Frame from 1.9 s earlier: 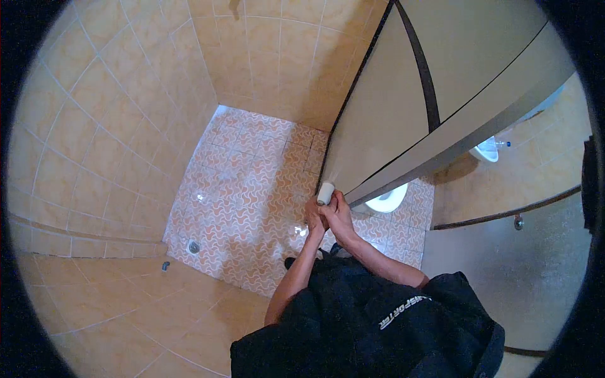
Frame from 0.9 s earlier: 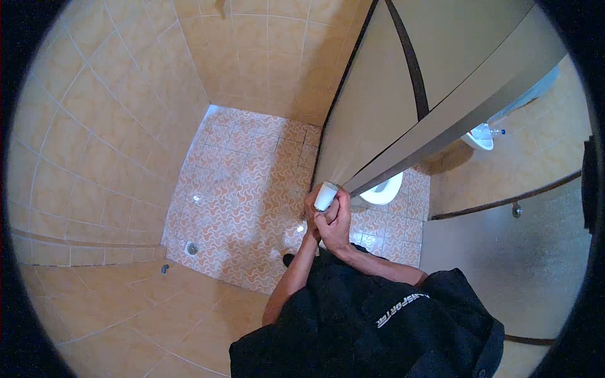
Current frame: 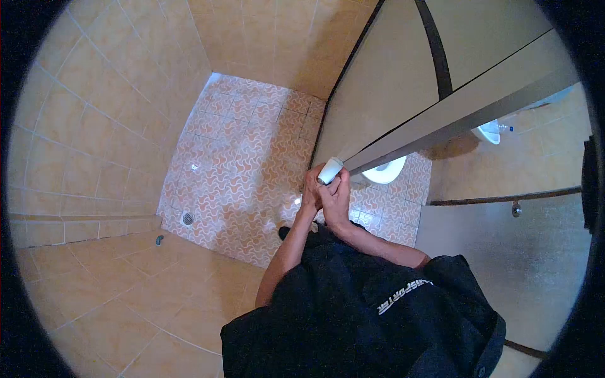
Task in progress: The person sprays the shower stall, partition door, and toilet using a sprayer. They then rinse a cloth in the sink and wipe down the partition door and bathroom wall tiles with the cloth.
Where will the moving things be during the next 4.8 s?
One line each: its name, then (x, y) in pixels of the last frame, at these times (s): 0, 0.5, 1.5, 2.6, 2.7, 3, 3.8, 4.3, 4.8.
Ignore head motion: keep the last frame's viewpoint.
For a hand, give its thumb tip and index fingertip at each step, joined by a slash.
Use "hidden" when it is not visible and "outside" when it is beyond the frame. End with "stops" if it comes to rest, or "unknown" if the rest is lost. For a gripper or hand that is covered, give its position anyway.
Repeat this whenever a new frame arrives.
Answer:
white handheld bidet sprayer: (330, 171) (323, 173) (318, 169) (315, 170) (315, 171) (315, 171) (325, 174) (321, 176) (318, 179)
left hand: (339, 178)/(333, 173) (331, 182)/(322, 181) (318, 179)/(316, 182) (315, 180)/(309, 184) (314, 180)/(308, 184) (316, 181)/(308, 184) (330, 183)/(325, 183) (329, 186)/(321, 187) (318, 187)/(313, 191)
right hand: (319, 186)/(334, 167) (317, 184)/(321, 174) (316, 181)/(316, 176) (313, 183)/(311, 180) (313, 182)/(313, 180) (313, 182)/(312, 179) (318, 185)/(322, 177) (316, 186)/(319, 179) (315, 189)/(315, 187)

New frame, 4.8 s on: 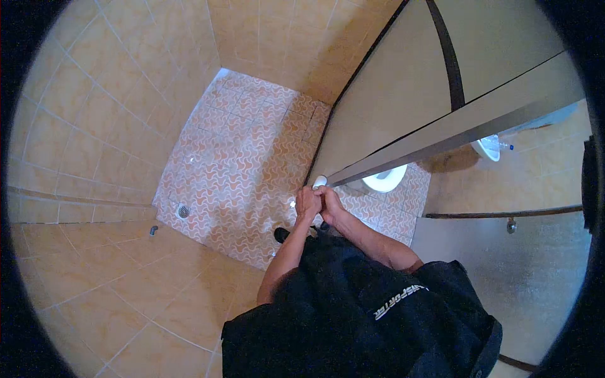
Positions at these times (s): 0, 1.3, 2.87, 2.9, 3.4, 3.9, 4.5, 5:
white handheld bidet sprayer: (320, 182) (310, 172) (299, 175) (299, 177) (302, 176) (295, 184) (286, 201) (294, 212)
left hand: (318, 190)/(313, 193) (320, 171)/(316, 178) (309, 178)/(303, 187) (309, 179)/(302, 187) (311, 179)/(304, 184) (309, 185)/(302, 185) (302, 193)/(296, 193) (285, 226)/(280, 225)
right hand: (316, 192)/(315, 189) (326, 154)/(316, 154) (311, 165)/(305, 169) (310, 167)/(303, 171) (303, 183)/(301, 176) (295, 198)/(303, 180) (291, 216)/(295, 194) (302, 233)/(304, 205)

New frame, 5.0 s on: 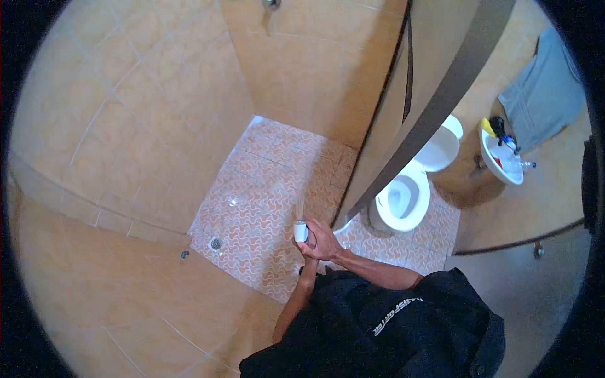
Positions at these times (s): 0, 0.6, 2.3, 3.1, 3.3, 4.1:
white handheld bidet sprayer: (301, 232) (337, 258) (299, 287) (320, 280) (354, 278) (409, 261)
left hand: (296, 247)/(292, 247) (318, 263)/(315, 264) (302, 276)/(304, 277) (332, 268)/(332, 270) (362, 269)/(359, 271) (417, 256)/(411, 264)
right hand: (301, 244)/(305, 221) (349, 271)/(345, 248) (346, 286)/(338, 265) (414, 263)/(413, 254) (426, 262)/(424, 253) (469, 268)/(466, 265)

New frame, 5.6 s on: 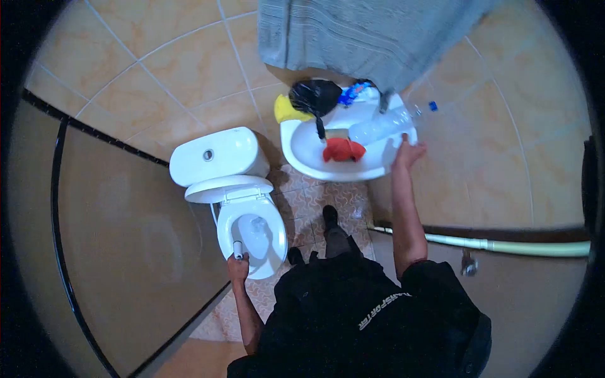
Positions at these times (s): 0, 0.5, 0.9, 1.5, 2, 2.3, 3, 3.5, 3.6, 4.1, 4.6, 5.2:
white handheld bidet sprayer: (238, 250) (254, 246) (248, 246) (232, 262) (232, 263) (236, 268) (236, 267) (227, 283) (227, 286) (228, 281) (230, 285) (235, 281)
clear plastic bottle with blue cap: (388, 124) (391, 124) (396, 123) (387, 84) (217, 112) (218, 114) (222, 124) stops
left hand: (247, 254)/(242, 257) (261, 249)/(257, 250) (254, 249)/(249, 250) (237, 263)/(236, 267) (237, 264)/(237, 268) (240, 269)/(239, 270) (240, 268)/(239, 268) (232, 281)/(233, 284) (231, 284)/(233, 287) (232, 282)/(232, 284) (233, 283)/(234, 289) (242, 281)/(241, 287)
right hand: (403, 133)/(421, 139) (413, 99)/(421, 102) (411, 100)/(426, 98) (409, 49)/(433, 21) (185, 118)/(188, 89) (184, 117)/(193, 91) (198, 131)/(207, 99) (233, 194)/(218, 177) (235, 200)/(217, 187) (236, 200)/(217, 186) (236, 196)/(221, 184) (237, 187)/(224, 177)

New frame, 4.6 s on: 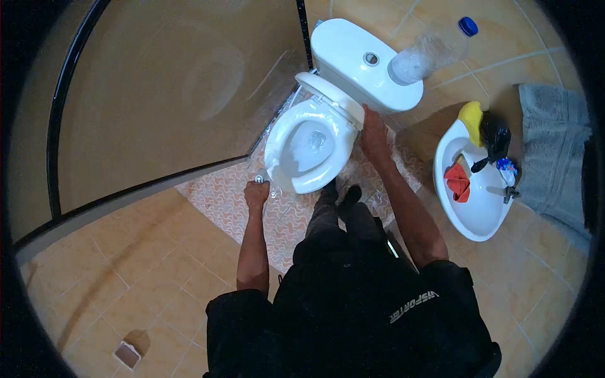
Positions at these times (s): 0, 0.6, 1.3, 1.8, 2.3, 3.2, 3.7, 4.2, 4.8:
white handheld bidet sprayer: (259, 180) (273, 186) (299, 195) (302, 194) (288, 205) (302, 202) (299, 204) (303, 206) (281, 205)
left hand: (264, 182)/(258, 186) (280, 193)/(272, 195) (300, 204)/(292, 203) (304, 204)/(296, 202) (291, 214)/(281, 211) (307, 211)/(299, 209) (301, 212)/(296, 211) (307, 213)/(301, 211) (288, 211)/(282, 215)
right hand: (366, 126)/(367, 102) (373, 119)/(372, 98) (372, 116)/(371, 96) stops

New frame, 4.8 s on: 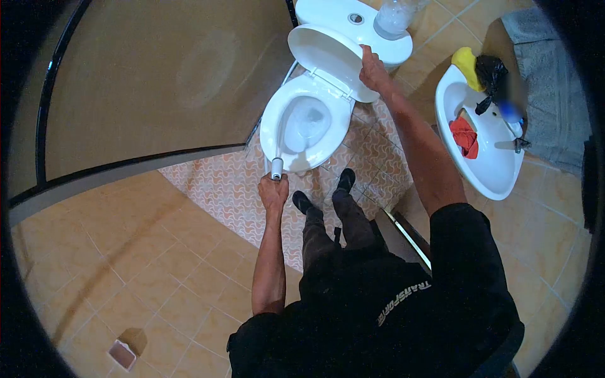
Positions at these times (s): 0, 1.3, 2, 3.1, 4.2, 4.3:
white handheld bidet sprayer: (276, 169) (243, 198) (244, 197) (240, 226) (244, 210) (252, 215)
white toilet lid: (331, 60) (324, 84) (324, 87) (309, 120) (303, 123) (303, 123)
left hand: (284, 175)/(278, 181) (254, 196)/(255, 203) (256, 195)/(256, 201) (247, 218)/(246, 218) (255, 209)/(252, 208) (263, 211)/(260, 209)
right hand: (361, 68)/(360, 47) (346, 106)/(344, 83) (344, 110)/(342, 87) (300, 160)/(291, 150) (479, 164)/(487, 154) (476, 157)/(485, 147)

